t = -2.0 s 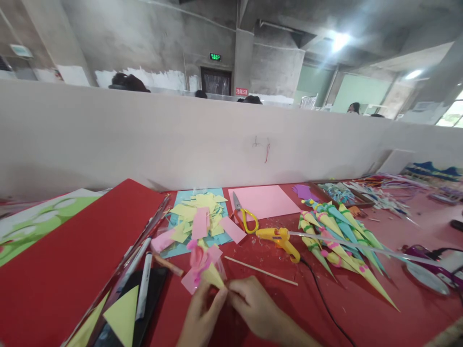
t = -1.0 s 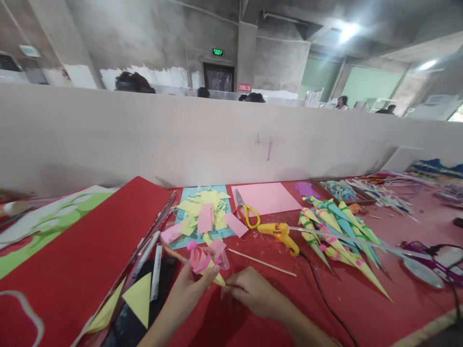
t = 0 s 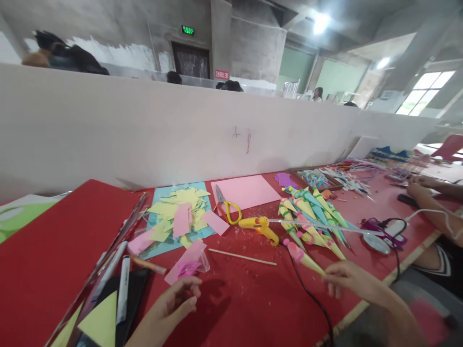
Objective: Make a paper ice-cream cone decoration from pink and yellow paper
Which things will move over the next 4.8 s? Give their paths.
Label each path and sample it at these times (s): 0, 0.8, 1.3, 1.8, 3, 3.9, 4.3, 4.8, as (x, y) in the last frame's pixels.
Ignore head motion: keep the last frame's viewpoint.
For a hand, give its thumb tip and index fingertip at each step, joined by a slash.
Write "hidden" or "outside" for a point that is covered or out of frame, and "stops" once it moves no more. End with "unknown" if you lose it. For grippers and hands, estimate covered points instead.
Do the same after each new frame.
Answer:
yellow paper cone with pink top: (304, 257) (339, 203) (331, 206) (333, 203) (334, 190) hidden hidden hidden
left hand: (199, 298)/(201, 287) (197, 293)/(199, 285) (198, 292)/(200, 286) (198, 293)/(200, 289) (198, 292)/(200, 289) (199, 292)/(201, 288) (199, 295)/(200, 290) (189, 302)/(198, 306)
right hand: (322, 276)/(329, 293) (341, 217)/(338, 221) (336, 220)/(333, 221) (334, 213)/(337, 216) (340, 193)/(342, 189) (300, 187)/(301, 184) (316, 191)/(313, 186) (322, 238)/(318, 238)

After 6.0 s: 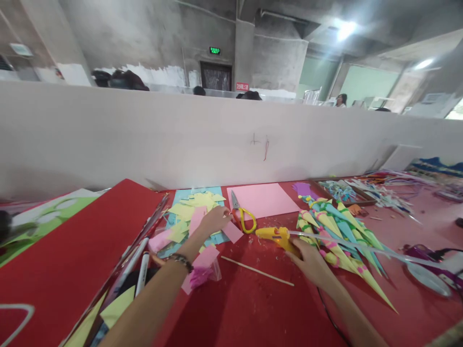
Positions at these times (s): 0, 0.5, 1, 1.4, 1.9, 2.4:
scissors with yellow and red handles: (242, 214) (242, 214) (238, 208) (213, 186) (170, 183) (158, 180)
yellow hot glue gun: (279, 237) (279, 238) (287, 232) (290, 232) (291, 233) (286, 234)
small pink paper rectangle: (233, 231) (233, 231) (228, 223) (206, 202) (154, 211) (134, 213)
right hand: (288, 249)/(285, 243) (290, 251)/(287, 242) (295, 247)/(295, 240) (296, 247)/(297, 241) (292, 246)/(297, 236) (299, 265)/(295, 259)

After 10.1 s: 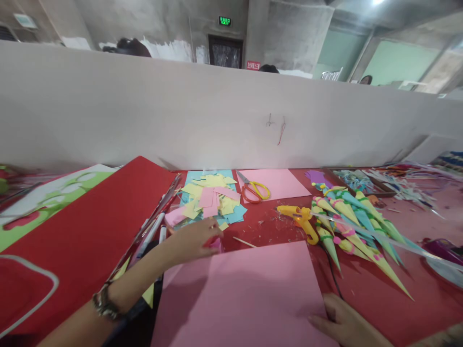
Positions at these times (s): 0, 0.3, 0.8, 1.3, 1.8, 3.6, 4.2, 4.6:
large pink paper sheet: (240, 298) (239, 298) (238, 299) (240, 300) (252, 298) hidden hidden (235, 281)
small clear bag of magenta bits: (213, 243) (213, 254) (210, 199) (210, 200) (211, 201) (208, 199) stops
thin wooden stick: (245, 243) (245, 243) (245, 243) (245, 243) hidden (264, 247) (244, 232) (256, 224)
left hand: (216, 244)/(221, 237) (213, 258)/(220, 250) (216, 206)/(214, 189) (220, 223)/(222, 204) (216, 217)/(217, 201) unknown
right hand: (307, 317)/(299, 311) (307, 316)/(297, 313) (307, 314)/(300, 313) (306, 314)/(296, 308) (312, 289)/(296, 276) (289, 265)/(281, 266) (252, 249)/(250, 256) (249, 252)/(244, 238)

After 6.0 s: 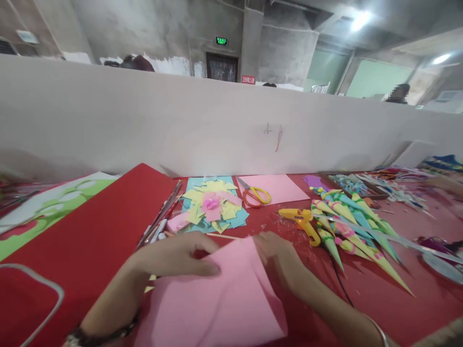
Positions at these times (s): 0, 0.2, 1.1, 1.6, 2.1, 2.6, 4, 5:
large pink paper sheet: (222, 295) (227, 314) (205, 266) (209, 273) (230, 258) (232, 217) (243, 234) (253, 267)
right hand: (257, 247)/(252, 250) (249, 227)/(241, 228) (267, 239)/(258, 223) (260, 233)/(261, 236) (259, 207)/(268, 218) (258, 185)/(265, 194) (257, 190)/(261, 197) (261, 207)/(279, 221)

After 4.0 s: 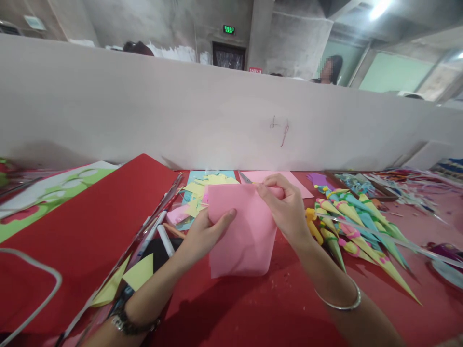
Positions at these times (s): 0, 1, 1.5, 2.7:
large pink paper sheet: (242, 231) (252, 267) stops
left hand: (238, 210)/(231, 222) (248, 230)/(224, 246) (251, 231)/(225, 246) (253, 234)/(232, 250)
right hand: (259, 186)/(263, 194) (262, 204)/(282, 220) (265, 205)/(279, 221) (269, 210)/(285, 222)

